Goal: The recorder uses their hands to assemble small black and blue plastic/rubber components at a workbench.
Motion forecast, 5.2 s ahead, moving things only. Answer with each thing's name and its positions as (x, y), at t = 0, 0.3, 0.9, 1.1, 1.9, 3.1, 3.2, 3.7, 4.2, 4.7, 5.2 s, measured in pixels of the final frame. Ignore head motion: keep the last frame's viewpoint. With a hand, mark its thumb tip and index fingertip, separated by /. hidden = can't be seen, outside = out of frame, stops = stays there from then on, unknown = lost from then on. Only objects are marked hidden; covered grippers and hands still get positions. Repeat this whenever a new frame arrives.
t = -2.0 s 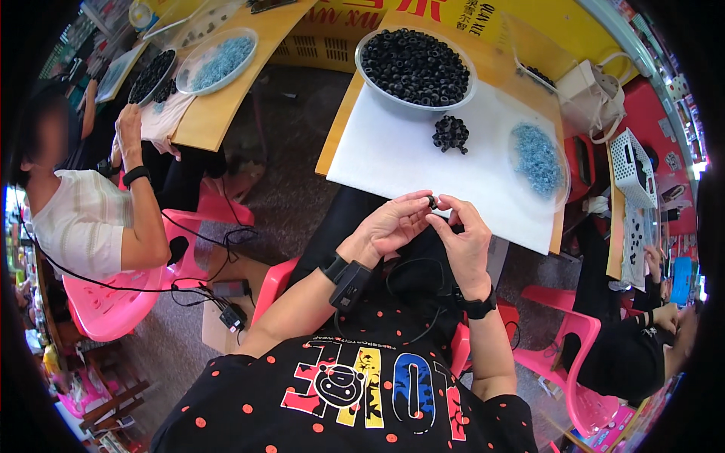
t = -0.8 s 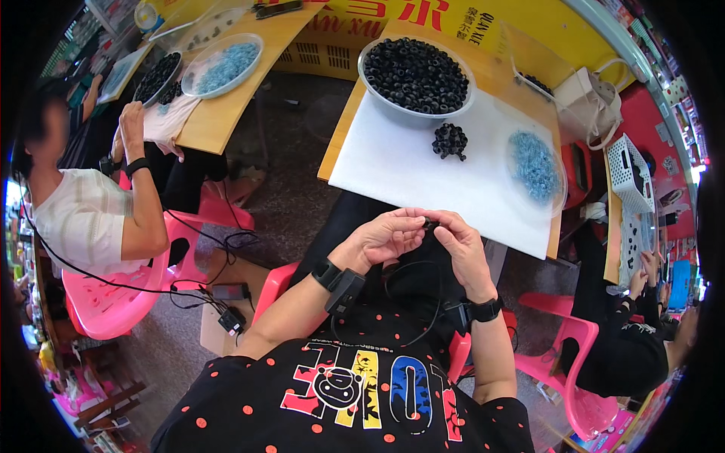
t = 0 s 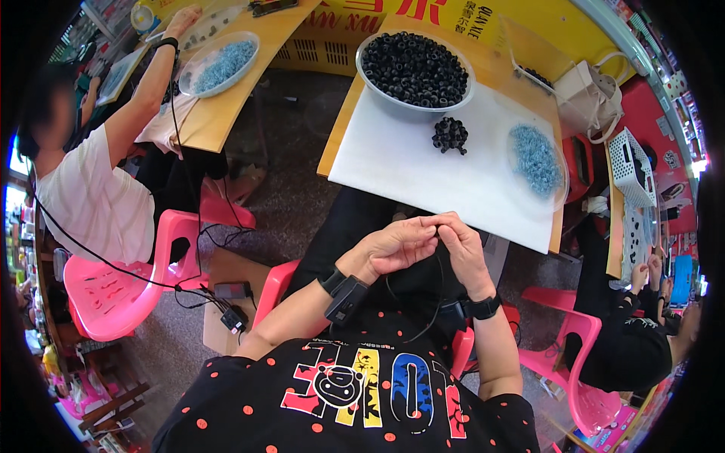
black ring-shaped component: (437, 230) (436, 225) (434, 185) hidden hidden hidden hidden hidden hidden hidden hidden
black ring-shaped component: hidden hidden hidden hidden hidden hidden hidden (432, 152) (426, 161) (419, 162) (419, 164)
left hand: (432, 227)/(443, 221) (427, 219)/(431, 215) (433, 188)/(436, 181) (429, 190)/(432, 185) (428, 191)/(430, 188) (405, 153)/(412, 155) (405, 152)/(412, 149) (417, 156)/(421, 146) (422, 162)/(427, 159) (414, 161)/(420, 156) (415, 163)/(421, 158)
right hand: (442, 226)/(428, 223) (437, 232)/(432, 214) (445, 185)/(444, 179) (440, 190)/(439, 185) (438, 190)/(440, 187) (495, 127)/(496, 116) (463, 144)/(464, 134) (434, 159)/(437, 152) (486, 176)/(484, 170) (514, 155)/(515, 151) (522, 152)/(521, 153)

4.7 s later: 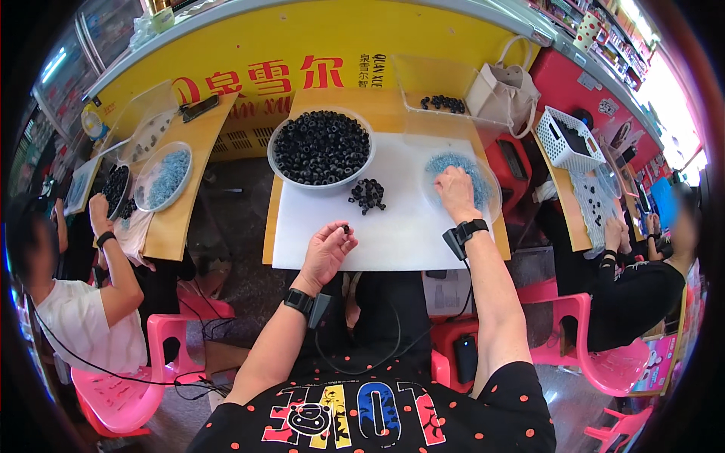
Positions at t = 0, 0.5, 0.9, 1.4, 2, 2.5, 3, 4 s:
right hand: (439, 186)/(438, 183) (443, 182)/(443, 184) (448, 191)/(444, 188) (452, 206)/(453, 203) (464, 213)/(463, 208) (472, 211)/(468, 208) (473, 210)/(470, 208) (471, 220)/(469, 218)

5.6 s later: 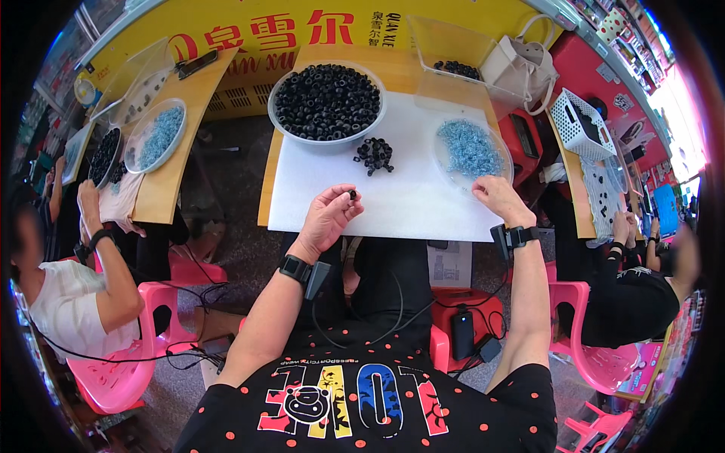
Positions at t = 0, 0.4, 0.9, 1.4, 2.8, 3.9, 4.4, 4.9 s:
small translucent blue component: hidden hidden (397, 185) (366, 194) hidden hidden hidden hidden
small black insert: hidden hidden hidden hidden (393, 171) (368, 194) hidden hidden
left hand: (345, 195)/(351, 188) (345, 194)/(351, 187) (354, 198)/(359, 189) (357, 200)/(367, 190) (346, 193)/(356, 185) (354, 192)/(360, 187) stops
right hand: (477, 190)/(477, 189) (475, 189)/(478, 187) (401, 188)/(406, 178) (368, 202)/(371, 190) (397, 179)/(400, 169) (372, 199)/(374, 191) (368, 202)/(370, 194) (366, 200)/(371, 195)

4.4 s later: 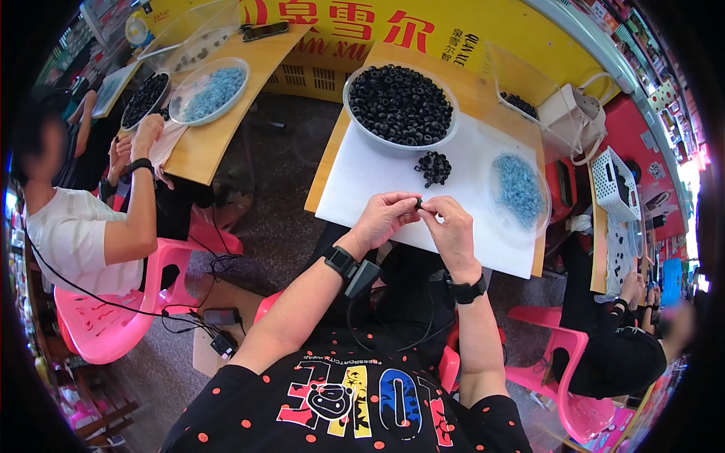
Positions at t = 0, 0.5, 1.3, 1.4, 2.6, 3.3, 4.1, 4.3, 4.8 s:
left hand: (411, 200)/(419, 196) (410, 201)/(419, 196) (413, 203)/(419, 199) (413, 203)/(419, 199) (410, 205)/(415, 191) (425, 217)/(429, 208) (422, 218)/(424, 216) (421, 220)/(423, 216) (424, 205)/(425, 203)
right hand: (423, 213)/(428, 206) (422, 210)/(427, 207) (421, 212)/(427, 209) (421, 212)/(427, 209) (409, 216)/(411, 198) (436, 216)/(435, 211) (430, 216)/(434, 215) (429, 218)/(433, 216) (444, 210)/(443, 198)

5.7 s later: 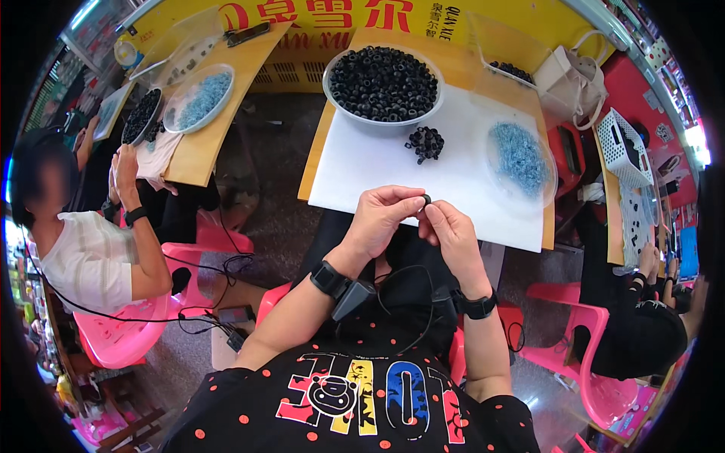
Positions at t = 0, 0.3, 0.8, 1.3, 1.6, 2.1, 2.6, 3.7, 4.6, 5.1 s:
black ring-shaped component: hidden hidden hidden hidden hidden hidden hidden (431, 162) (404, 180) (403, 185)
left hand: (416, 201)/(422, 192) (414, 201)/(419, 195) (421, 198)/(422, 190) (419, 199)/(421, 195) (416, 199)/(418, 196) (415, 188)/(416, 186) (419, 179)/(427, 184) (406, 170)/(412, 164) (397, 181)/(404, 173) (397, 184)/(404, 178)
right hand: (430, 207)/(419, 218) (420, 212)/(428, 217) (434, 196)/(432, 187) (429, 198)/(429, 191) (427, 197)/(429, 193) (429, 192)/(430, 182) (436, 199)/(438, 186) (432, 171)/(436, 157) (522, 198)/(523, 193) (515, 197)/(514, 192)

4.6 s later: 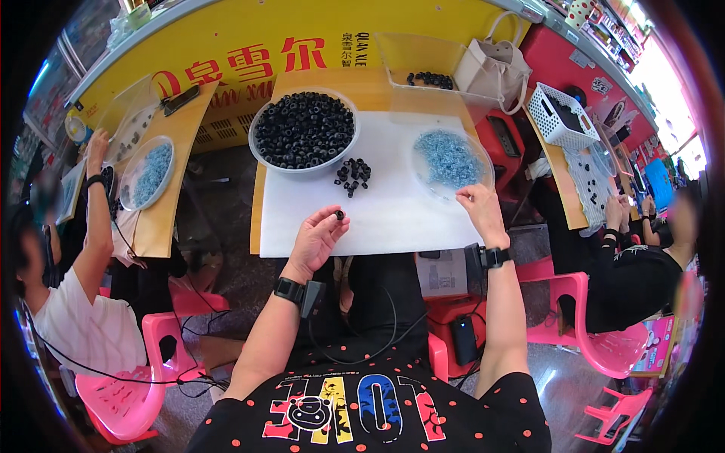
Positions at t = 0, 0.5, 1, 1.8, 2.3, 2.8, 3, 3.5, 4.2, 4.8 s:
black ring-shaped component: (340, 215) (340, 220) (340, 219) (354, 229) (350, 228) hidden hidden hidden hidden (348, 246)
small translucent blue component: hidden hidden (449, 198) (376, 223) (369, 224) (368, 226) (367, 228) (365, 230) hidden hidden
left hand: (333, 217)/(338, 209) (334, 220)/(340, 213) (335, 220)/(339, 212) (373, 231)/(374, 220) (364, 228)/(367, 222) (361, 230)/(367, 224) (362, 232)/(365, 227) (357, 229)/(363, 229) (368, 230)/(374, 225) (354, 223)/(359, 225)
right hand: (460, 199)/(460, 194) (453, 200)/(452, 196) (451, 202)/(451, 194) (384, 223)/(378, 217) (375, 226)/(370, 226) (372, 232)/(367, 228) (373, 233)/(367, 230) (369, 234)/(371, 227) (377, 232)/(376, 228) (455, 195)/(457, 191)

